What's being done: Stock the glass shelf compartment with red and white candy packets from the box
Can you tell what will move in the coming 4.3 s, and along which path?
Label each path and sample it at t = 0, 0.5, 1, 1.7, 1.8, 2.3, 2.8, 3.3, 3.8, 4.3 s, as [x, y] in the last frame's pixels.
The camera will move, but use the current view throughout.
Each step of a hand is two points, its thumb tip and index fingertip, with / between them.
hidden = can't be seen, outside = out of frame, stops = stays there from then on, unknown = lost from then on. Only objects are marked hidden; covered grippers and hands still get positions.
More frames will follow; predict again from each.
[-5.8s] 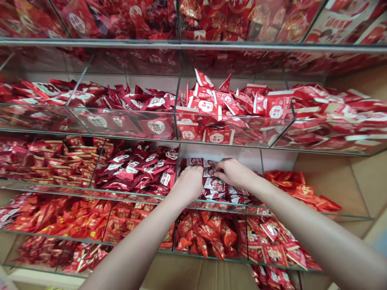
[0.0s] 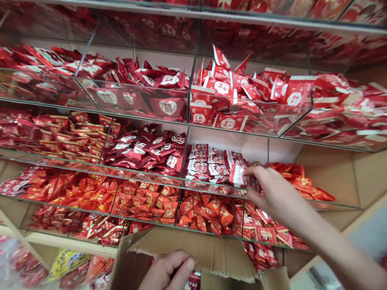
red and white candy packet: hidden hidden hidden [213, 237] [213, 246] [233, 226] [251, 208] [197, 158] [197, 164] [198, 167]
right hand: [248, 189]/[241, 181] [246, 173]/[238, 172] [241, 178]/[239, 180] [224, 233]/[220, 235] [221, 242]/[217, 232] unknown

